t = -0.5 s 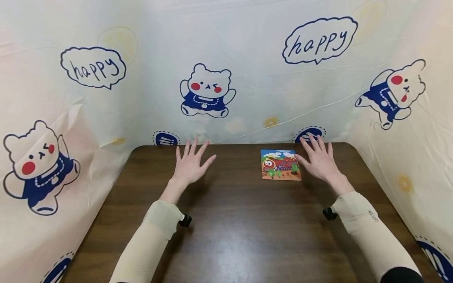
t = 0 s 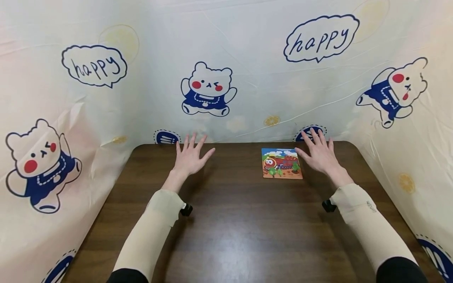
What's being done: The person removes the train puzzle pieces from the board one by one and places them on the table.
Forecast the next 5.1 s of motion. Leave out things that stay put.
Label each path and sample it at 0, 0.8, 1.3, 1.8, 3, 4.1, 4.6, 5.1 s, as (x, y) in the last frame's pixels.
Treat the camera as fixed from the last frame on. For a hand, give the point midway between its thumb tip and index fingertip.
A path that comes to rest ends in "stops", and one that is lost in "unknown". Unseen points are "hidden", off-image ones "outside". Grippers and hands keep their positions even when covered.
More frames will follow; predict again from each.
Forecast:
train puzzle board: (282, 164) (282, 164) (282, 164) (282, 162) (270, 170) (254, 183) (252, 185) (251, 186)
left hand: (204, 142) (215, 141) (248, 155) (264, 165) (251, 175) (234, 191) (231, 193) (237, 187)
right hand: (293, 141) (296, 142) (294, 157) unknown

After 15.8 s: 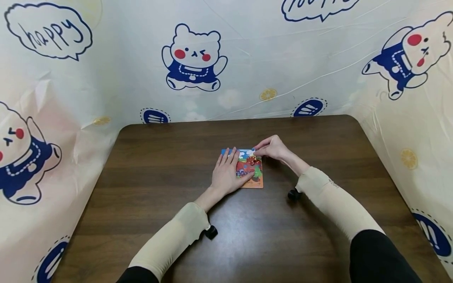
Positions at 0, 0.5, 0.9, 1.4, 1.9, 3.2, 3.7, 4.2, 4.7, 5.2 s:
red, white and blue puzzle piece: (252, 156) (252, 156) (253, 156) (253, 155) (252, 155) (265, 149) (284, 151) (288, 152) stops
right hand: (247, 152) (247, 151) (246, 152) (248, 151) (247, 151) (263, 146) (283, 146) (286, 147) stops

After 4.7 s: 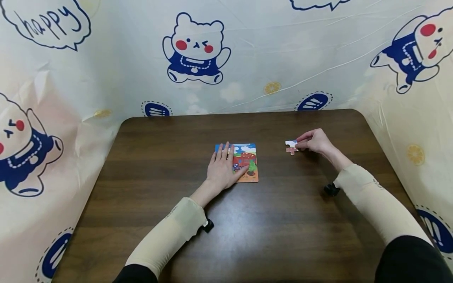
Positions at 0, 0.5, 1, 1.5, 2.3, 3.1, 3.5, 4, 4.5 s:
blue sky and cloud puzzle piece: (238, 150) (238, 150) (238, 150) (238, 150) (238, 150) (238, 150) (238, 150) (238, 150) (223, 150)
right hand: (289, 143) (290, 143) (289, 142) (260, 140) (232, 151) (231, 150) (228, 152) (229, 146) (228, 145)

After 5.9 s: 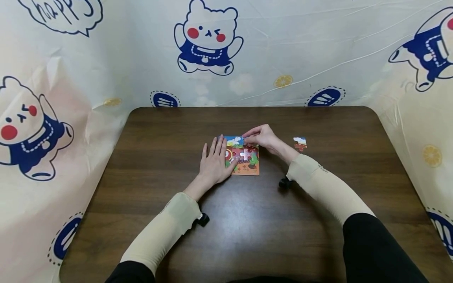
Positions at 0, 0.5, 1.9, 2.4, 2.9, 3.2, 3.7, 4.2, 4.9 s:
train puzzle board: (239, 156) (239, 156) hidden (228, 153) stops
blue sky and cloud puzzle piece: (238, 141) (258, 138) (278, 141) stops
right hand: (237, 138) (259, 134) (278, 139) (278, 141) (274, 136) (256, 135) (234, 139) (220, 140) (215, 139)

